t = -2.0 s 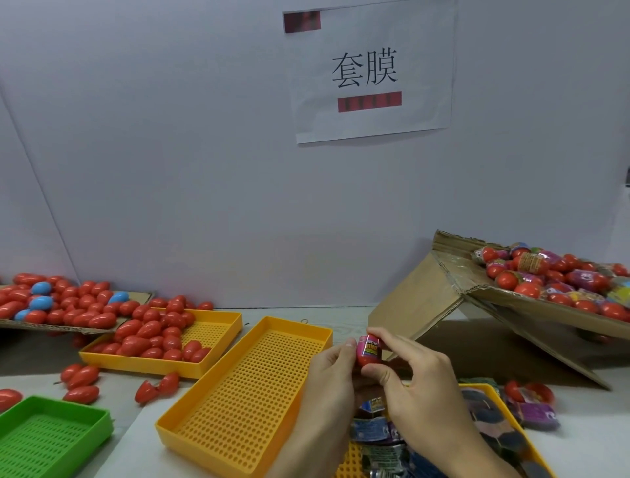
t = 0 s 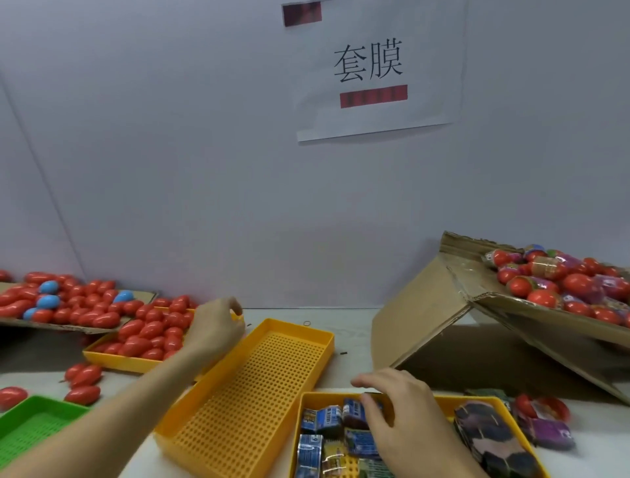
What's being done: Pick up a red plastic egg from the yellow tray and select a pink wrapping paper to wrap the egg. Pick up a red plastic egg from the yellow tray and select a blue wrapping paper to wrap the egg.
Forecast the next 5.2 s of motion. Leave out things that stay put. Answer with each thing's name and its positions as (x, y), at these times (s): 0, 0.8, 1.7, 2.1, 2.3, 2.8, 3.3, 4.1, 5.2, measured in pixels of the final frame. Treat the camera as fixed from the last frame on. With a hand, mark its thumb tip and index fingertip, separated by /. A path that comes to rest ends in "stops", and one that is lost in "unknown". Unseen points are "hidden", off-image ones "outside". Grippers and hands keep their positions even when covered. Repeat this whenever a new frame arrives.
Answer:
red plastic egg: hidden hidden (300, 351) (312, 358) (314, 357) (324, 361) (309, 356) (330, 385) (334, 385)
blue wrapper sleeve: (362, 443) (362, 443) (362, 443) (362, 443) (362, 443) (356, 443) (364, 410) (377, 358) (383, 378)
left hand: (234, 322)/(240, 316) (222, 312)/(223, 310) (324, 321)/(327, 335) (339, 330)/(339, 335) (339, 330)/(339, 337) (324, 316)/(343, 357) (306, 318)/(334, 347) (386, 368)/(383, 381) (375, 360)/(378, 372)
right hand: (352, 384)/(339, 367) (368, 381)/(356, 381) (357, 477)/(367, 459) outside (360, 460)/(372, 466) (341, 442)/(346, 428) (340, 425)/(343, 422) (386, 349)/(378, 347) (379, 354)/(381, 328)

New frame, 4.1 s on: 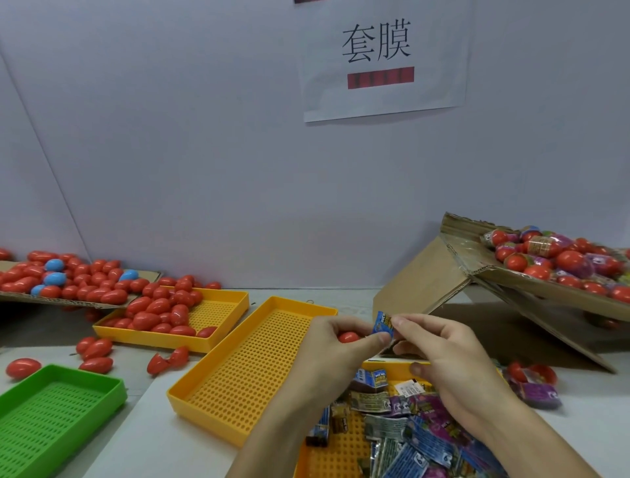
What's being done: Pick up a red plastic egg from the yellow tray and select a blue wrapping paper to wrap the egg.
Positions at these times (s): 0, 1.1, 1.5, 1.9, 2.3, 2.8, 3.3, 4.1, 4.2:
red plastic egg: (348, 338) (349, 342) (357, 349) (357, 359) (348, 352) (348, 352) (346, 351) (351, 344) (348, 342)
blue wrapper sleeve: (384, 325) (389, 344) (395, 348) (390, 335) (375, 316) (376, 323) (375, 324) (394, 323) (392, 324)
left hand: (393, 334)/(390, 345) (382, 327)/(385, 338) (395, 341)/(393, 352) (384, 332)/(385, 339) (374, 321)/(382, 334) (372, 320)/(382, 333) (375, 321)/(380, 335) (391, 335)/(391, 332) (389, 332)/(390, 331)
right hand: (392, 317)/(385, 316) (385, 322)/(388, 298) (386, 321)/(390, 297) (393, 316)/(387, 300) (387, 325)/(387, 302) (385, 329)/(384, 320) (370, 340)/(375, 328) (404, 310)/(389, 310) (400, 311)/(386, 310)

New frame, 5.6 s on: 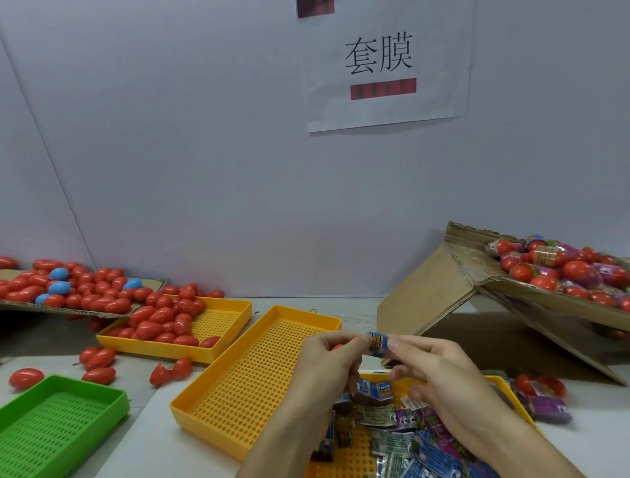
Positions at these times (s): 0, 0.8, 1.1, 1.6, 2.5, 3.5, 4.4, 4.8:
red plastic egg: (339, 348) (354, 336) (360, 341) (365, 341) (362, 336) (379, 338) (374, 340) (376, 343)
blue wrapper sleeve: (378, 344) (404, 335) (395, 337) (388, 334) (378, 330) (396, 336) (388, 337) (389, 340)
left hand: (369, 336)/(376, 346) (343, 318)/(357, 317) (357, 325)/(370, 330) (361, 327)/(366, 331) (381, 338)/(368, 324) (395, 347)/(382, 323) (395, 343)/(387, 326) (397, 346)/(393, 332)
right hand: (386, 339)/(376, 336) (408, 332)/(402, 332) (400, 333)/(396, 329) (395, 333)/(389, 325) (384, 345)/(381, 326) (405, 324)/(393, 328) (392, 333)/(387, 330) (394, 332)/(387, 330)

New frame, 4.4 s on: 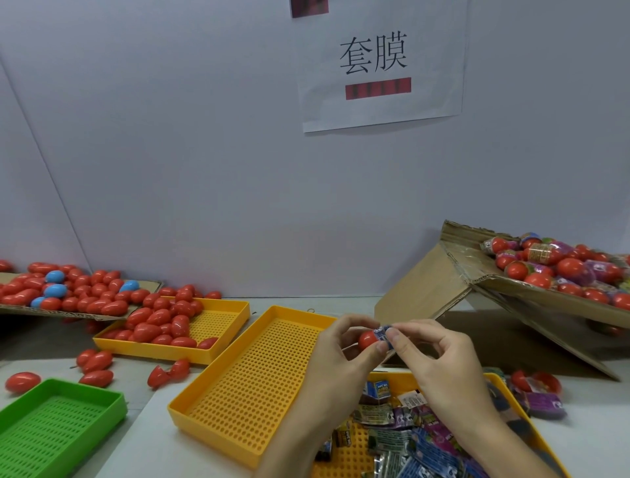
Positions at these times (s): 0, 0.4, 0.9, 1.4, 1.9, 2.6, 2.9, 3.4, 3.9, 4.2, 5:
red plastic egg: (371, 340) (373, 342) (365, 333) (375, 334) (374, 332) (372, 335) (375, 341) (370, 338) (382, 336) stops
blue wrapper sleeve: (385, 336) (386, 339) (378, 325) (385, 329) (381, 326) (373, 329) (379, 335) (374, 333) (384, 337) stops
left hand: (392, 343)/(383, 325) (394, 345)/(389, 331) (377, 328)/(374, 320) (383, 332)/(379, 323) (385, 323)/(384, 320) (386, 325)/(395, 332) (377, 318)/(395, 337) (394, 330)/(406, 347) (383, 323)/(399, 334) (381, 319)/(395, 329) (379, 327)/(388, 339)
right hand: (389, 332)/(383, 329) (391, 331)/(384, 330) (359, 358)/(378, 312) (364, 355)/(384, 314) (367, 357)/(380, 317) (365, 361)/(368, 314) (363, 362)/(364, 314) (367, 359)/(374, 308) (369, 359)/(378, 308) (367, 358)/(372, 309) (373, 348)/(377, 303)

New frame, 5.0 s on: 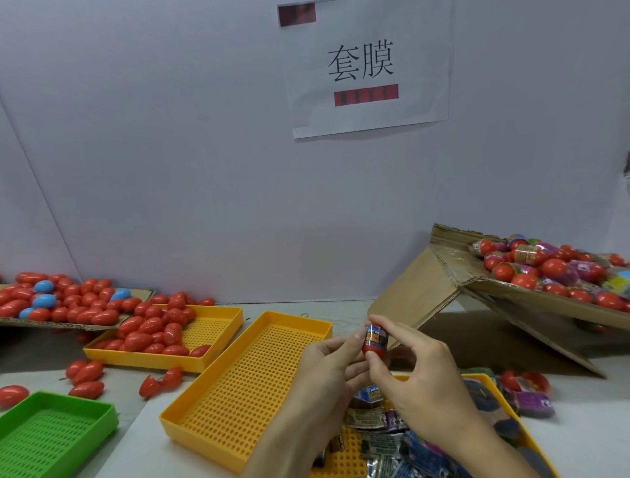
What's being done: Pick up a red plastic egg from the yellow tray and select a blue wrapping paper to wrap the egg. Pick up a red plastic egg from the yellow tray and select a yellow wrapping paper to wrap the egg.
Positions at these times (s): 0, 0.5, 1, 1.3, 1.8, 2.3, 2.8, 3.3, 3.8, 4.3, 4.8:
red plastic egg: (375, 340) (322, 346) hidden hidden hidden hidden hidden hidden hidden hidden hidden
blue wrapper sleeve: (376, 337) (323, 338) hidden hidden hidden hidden hidden hidden hidden hidden hidden
red plastic egg: (200, 351) (200, 351) (200, 351) (200, 351) (238, 343) (285, 332) (348, 318) (320, 326) (331, 338) (344, 350) (353, 362)
yellow wrapper sleeve: (365, 418) (365, 418) (365, 418) (365, 418) (365, 418) (365, 418) (364, 420) (363, 422) (381, 355) (378, 344) (379, 352)
left hand: (370, 331)/(379, 342) (327, 336)/(323, 337) (475, 251)/(447, 241) (301, 314)/(304, 307) unknown
right hand: (364, 352)/(368, 307) (364, 350)/(362, 319) (379, 346)/(374, 337) (371, 355)/(363, 338) (367, 360)/(357, 349) (381, 366)/(364, 367) (336, 422)/(339, 411) (346, 413)/(347, 415) (383, 341)/(377, 344) (396, 324)/(383, 329) (378, 347)/(372, 325)

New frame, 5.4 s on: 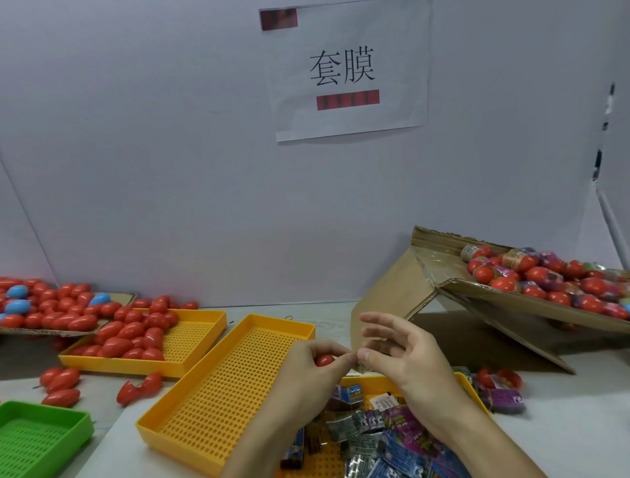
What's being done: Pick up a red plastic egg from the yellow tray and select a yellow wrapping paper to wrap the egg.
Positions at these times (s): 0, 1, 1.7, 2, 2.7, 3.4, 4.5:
red plastic egg: (325, 361) (335, 360) (349, 368) (344, 364) (330, 353) (328, 354) (325, 357)
yellow wrapper sleeve: (359, 364) hidden hidden (361, 368) (365, 354) (360, 353) (350, 346)
left hand: (358, 349)/(363, 361) (362, 346)/(368, 353) (364, 348)/(366, 349) (356, 345)/(354, 332) (355, 344)/(352, 348) (356, 343)/(347, 357) (354, 340)/(347, 357)
right hand: (356, 352)/(359, 315) (353, 345)/(358, 324) (359, 354)/(355, 329) (359, 366)/(358, 345) (359, 351)/(368, 333) (362, 351)/(356, 348) (342, 356)/(342, 352)

